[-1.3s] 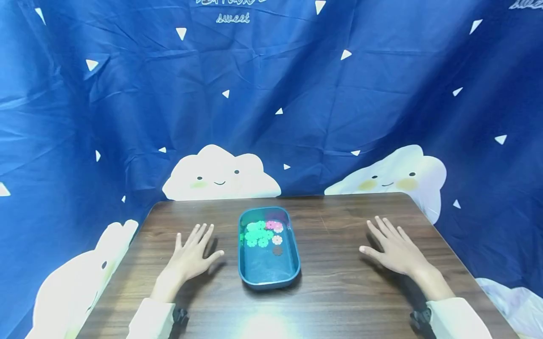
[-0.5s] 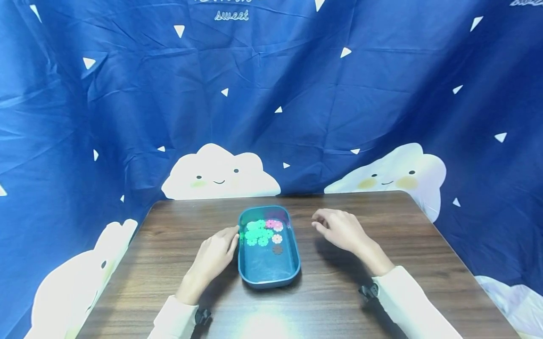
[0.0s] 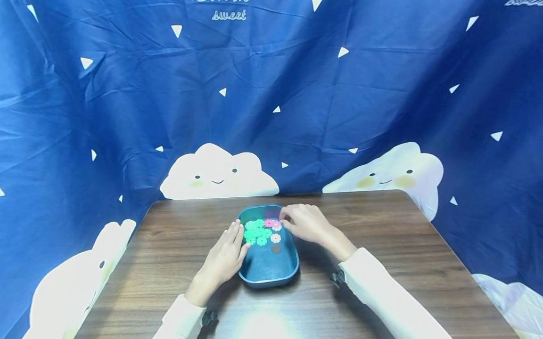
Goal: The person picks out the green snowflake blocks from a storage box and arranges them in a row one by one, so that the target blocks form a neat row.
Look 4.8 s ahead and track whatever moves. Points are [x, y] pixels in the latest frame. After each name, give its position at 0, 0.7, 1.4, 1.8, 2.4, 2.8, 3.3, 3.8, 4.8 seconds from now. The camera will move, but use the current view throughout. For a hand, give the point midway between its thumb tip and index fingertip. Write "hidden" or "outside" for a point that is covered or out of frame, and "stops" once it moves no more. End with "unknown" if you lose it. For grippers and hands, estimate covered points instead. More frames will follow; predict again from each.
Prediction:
green snowflake block: [250, 225] [250, 225] hidden hidden hidden [251, 222] [268, 210] [292, 205] [313, 218]
right hand: [288, 221] [261, 218] [256, 226] [254, 224] [256, 224] [257, 222] [273, 213] [298, 207] [318, 218]

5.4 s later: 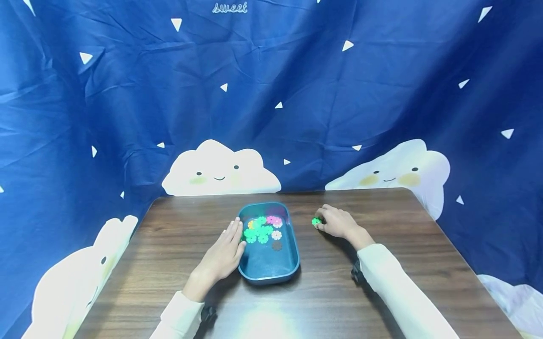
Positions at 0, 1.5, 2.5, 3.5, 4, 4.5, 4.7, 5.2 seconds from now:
green snowflake block: [260, 220] [260, 220] hidden hidden hidden [255, 222] [256, 219] [266, 210]
right hand: [322, 222] [290, 206] [258, 215] [263, 222] [264, 224] [261, 220] [262, 218] [273, 212]

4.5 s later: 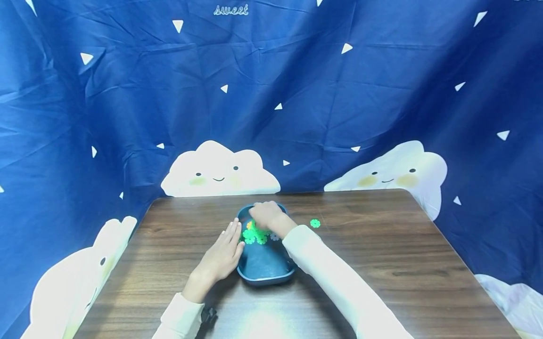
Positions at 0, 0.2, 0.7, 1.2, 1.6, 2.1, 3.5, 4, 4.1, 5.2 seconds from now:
green snowflake block: [255, 222] [255, 220] [266, 211] [289, 205] [308, 201] [327, 205] [329, 222] stops
right hand: [261, 220] [261, 218] [273, 213] [295, 205] [313, 203] [332, 206] [335, 222] [335, 222] [335, 222] [308, 204]

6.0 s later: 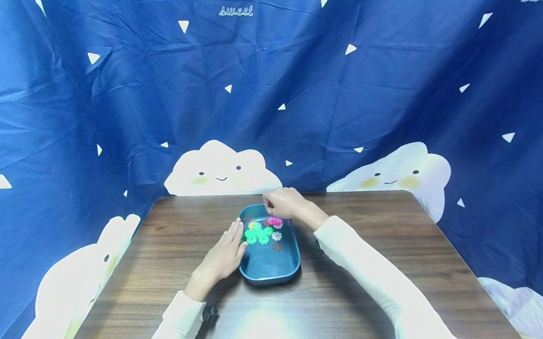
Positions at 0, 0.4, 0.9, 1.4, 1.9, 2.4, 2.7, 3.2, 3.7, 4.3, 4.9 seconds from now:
green snowflake block: [257, 226] [257, 226] hidden hidden hidden hidden hidden hidden [263, 216] [281, 208] [306, 204]
right hand: [275, 209] [261, 217] [260, 222] [259, 223] [259, 224] [260, 224] [260, 224] [261, 222] [269, 216] [285, 210] [310, 205]

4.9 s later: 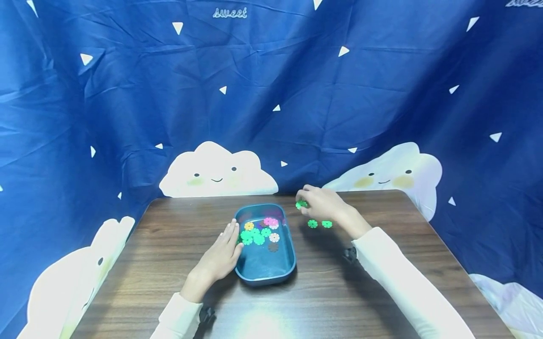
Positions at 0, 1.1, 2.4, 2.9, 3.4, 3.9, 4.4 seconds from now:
green snowflake block: [301, 204] [337, 211] [340, 223] stops
right hand: [305, 205] [342, 212] [345, 222] [344, 219] [327, 210] [289, 210] [259, 222]

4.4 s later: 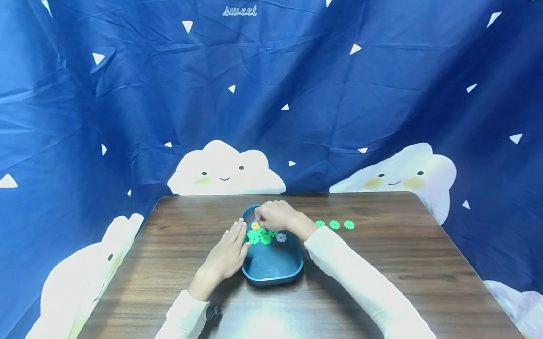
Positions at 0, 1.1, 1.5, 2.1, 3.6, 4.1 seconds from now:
green snowflake block: [251, 234] hidden hidden [253, 228] [341, 205] [360, 215]
right hand: [266, 222] [256, 234] [256, 233] [261, 228] [346, 206] [364, 216]

